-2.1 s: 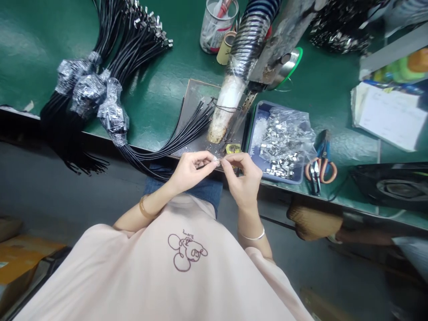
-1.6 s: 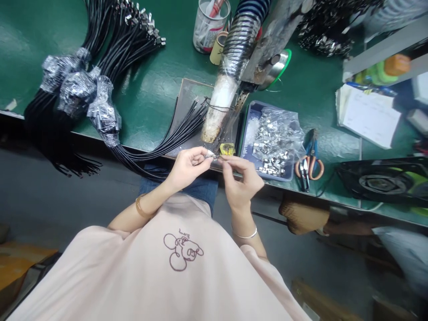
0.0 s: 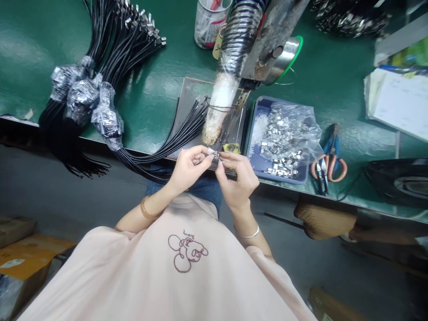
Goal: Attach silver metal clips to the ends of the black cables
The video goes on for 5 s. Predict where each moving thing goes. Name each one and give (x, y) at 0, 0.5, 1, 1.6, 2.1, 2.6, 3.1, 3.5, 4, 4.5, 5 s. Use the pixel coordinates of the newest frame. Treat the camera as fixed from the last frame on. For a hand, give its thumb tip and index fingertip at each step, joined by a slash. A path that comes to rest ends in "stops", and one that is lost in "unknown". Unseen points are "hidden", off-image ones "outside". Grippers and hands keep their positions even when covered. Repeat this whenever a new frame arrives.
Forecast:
silver metal clip: (216, 154) (216, 154) (217, 154) (217, 155) (217, 152) (218, 160) (212, 173) (220, 171) (208, 181) (215, 164) (220, 165)
left hand: (219, 158)/(212, 159) (216, 158)/(213, 160) (217, 158)/(214, 160) (213, 159)/(213, 162) (212, 156)/(214, 159) (215, 163)/(214, 164) (218, 169)/(208, 180) (216, 176)/(216, 178) (209, 184)/(206, 189) (213, 170)/(210, 170) (212, 170)/(209, 173)
right hand: (220, 162)/(219, 167) (219, 163)/(218, 169) (220, 161)/(218, 166) (221, 162)/(219, 167) (220, 160)/(218, 165) (224, 161)/(223, 165) (226, 167)/(225, 170) (256, 161)/(253, 167) (252, 155)/(256, 158) (253, 160)/(254, 160) (225, 164)/(221, 172)

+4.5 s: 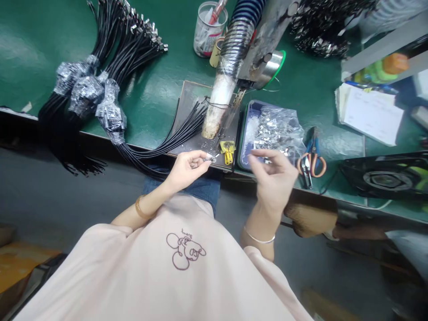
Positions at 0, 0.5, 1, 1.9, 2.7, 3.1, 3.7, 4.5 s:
black cable: (160, 177) (162, 178) (162, 178) (160, 177) (160, 175) (161, 173) (149, 166) hidden
silver metal clip: (214, 159) (218, 160) (218, 159) (219, 159) (215, 150) (214, 152) (194, 151) hidden
thin solder wire: hidden hidden hidden hidden (235, 130) (236, 130) (269, 129) (261, 112)
left hand: (212, 164)/(209, 165) (211, 164)/(208, 167) (210, 164)/(208, 167) (217, 164)/(217, 167) (212, 153)/(213, 154) (211, 156)/(210, 158) (195, 154)/(193, 153) (179, 140)/(176, 139)
right hand: (248, 154)/(248, 155) (223, 158)/(219, 166) (222, 160)/(219, 169) (227, 161)/(223, 159) (219, 154)/(217, 159) (218, 159)/(216, 165) (291, 163)/(295, 164) (266, 159)/(271, 162)

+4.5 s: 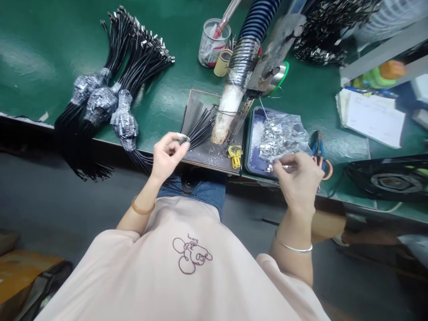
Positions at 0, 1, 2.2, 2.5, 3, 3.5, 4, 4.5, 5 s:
black cable: (151, 162) (172, 182) stops
silver metal clip: (274, 166) (224, 164) (222, 163) stops
thin solder wire: (266, 118) (241, 138) (234, 143) hidden hidden hidden hidden hidden hidden
left hand: (189, 146)/(186, 144) (231, 167)/(222, 166) (223, 164)/(217, 168) (226, 163)/(217, 165) (231, 164)/(217, 172) (229, 165)/(221, 166) (229, 161)/(220, 166) (230, 161)/(218, 168) (226, 163)/(218, 165)
right hand: (272, 163)/(279, 166) (231, 167)/(229, 169) (227, 166)/(224, 168) (233, 164)/(229, 165) (226, 166)/(223, 165) (238, 166)/(235, 167) (231, 163)/(229, 167) (233, 163)/(232, 166) (236, 166)/(236, 169)

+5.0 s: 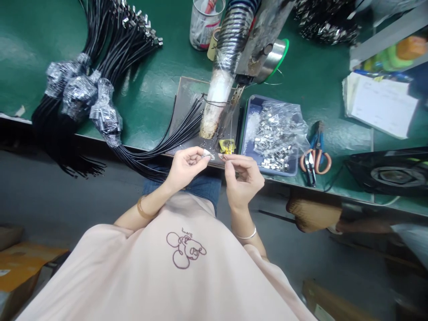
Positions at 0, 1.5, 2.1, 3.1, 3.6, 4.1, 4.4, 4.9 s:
left hand: (215, 159)/(208, 161) (213, 153)/(211, 158) (213, 152)/(211, 157) (212, 151)/(211, 155) (213, 151)/(211, 154) (212, 152)/(212, 156) (213, 152)/(209, 156) (216, 161)/(208, 166)
right hand: (226, 162)/(225, 165) (218, 157)/(213, 160) (218, 157)/(213, 158) (218, 155)/(213, 158) (217, 155)/(215, 160) (217, 153)/(215, 157) (216, 158)/(214, 163) (223, 156)/(221, 160)

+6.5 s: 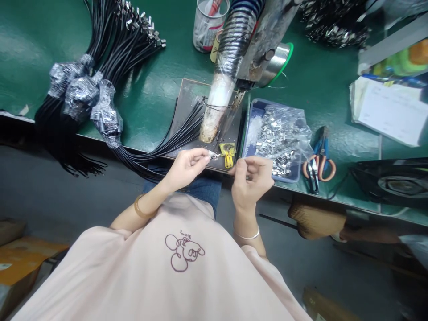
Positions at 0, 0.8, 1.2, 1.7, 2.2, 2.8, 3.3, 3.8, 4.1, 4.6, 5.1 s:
black cable: hidden hidden hidden hidden hidden hidden hidden hidden hidden (151, 158) (140, 173)
silver metal clip: (216, 156) (215, 196) (208, 172) (215, 161) (217, 162) (213, 158) (214, 152) (213, 160) (210, 192) hidden hidden
thin solder wire: hidden (258, 106) (262, 106) hidden hidden hidden (234, 129) (237, 134) (268, 138) (264, 117) (261, 126)
left hand: (218, 159)/(212, 162) (212, 195)/(206, 203) (210, 173)/(204, 177) (210, 167)/(205, 167) (210, 169)/(208, 170) (215, 161)/(209, 164) (215, 154)/(208, 159) (212, 162)/(207, 167) (209, 185)/(204, 187) (186, 131)/(189, 137) (205, 192)/(205, 185)
right hand: (237, 159)/(235, 161) (245, 151)/(247, 154) (256, 150)/(259, 157) (223, 163)/(225, 163) (220, 165)/(218, 164) (217, 165)/(215, 169) (218, 158)/(216, 163) (220, 165)/(218, 170) (292, 181)/(289, 178) (263, 165)/(268, 166) (264, 165)/(270, 167)

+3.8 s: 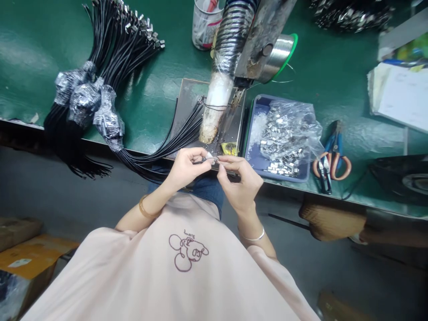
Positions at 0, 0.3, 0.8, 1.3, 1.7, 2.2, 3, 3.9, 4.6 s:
black cable: hidden hidden (153, 160) (141, 175) (155, 178) (159, 181) stops
silver metal clip: (215, 160) (212, 193) hidden hidden hidden hidden hidden hidden hidden
silver metal clip: hidden hidden hidden (271, 163) (243, 157) (216, 161) (217, 167) (214, 160) (216, 164)
thin solder wire: (239, 133) (271, 137) (269, 114) (265, 123) (236, 146) (227, 133) stops
left hand: (214, 163)/(209, 168) (211, 186)/(207, 188) (188, 132)/(191, 137) (205, 195)/(206, 187) (209, 164)/(203, 165) (219, 165)/(211, 167) (219, 171)/(215, 171) (217, 167)/(212, 163) (220, 167)/(210, 168)
right hand: (222, 166)/(220, 171) (297, 182)/(295, 179) (269, 164)/(274, 165) (269, 164)/(275, 167) (245, 160)/(245, 166) (219, 163)/(217, 166) (219, 166)/(218, 171) (229, 164)/(226, 167) (224, 165)/(223, 170)

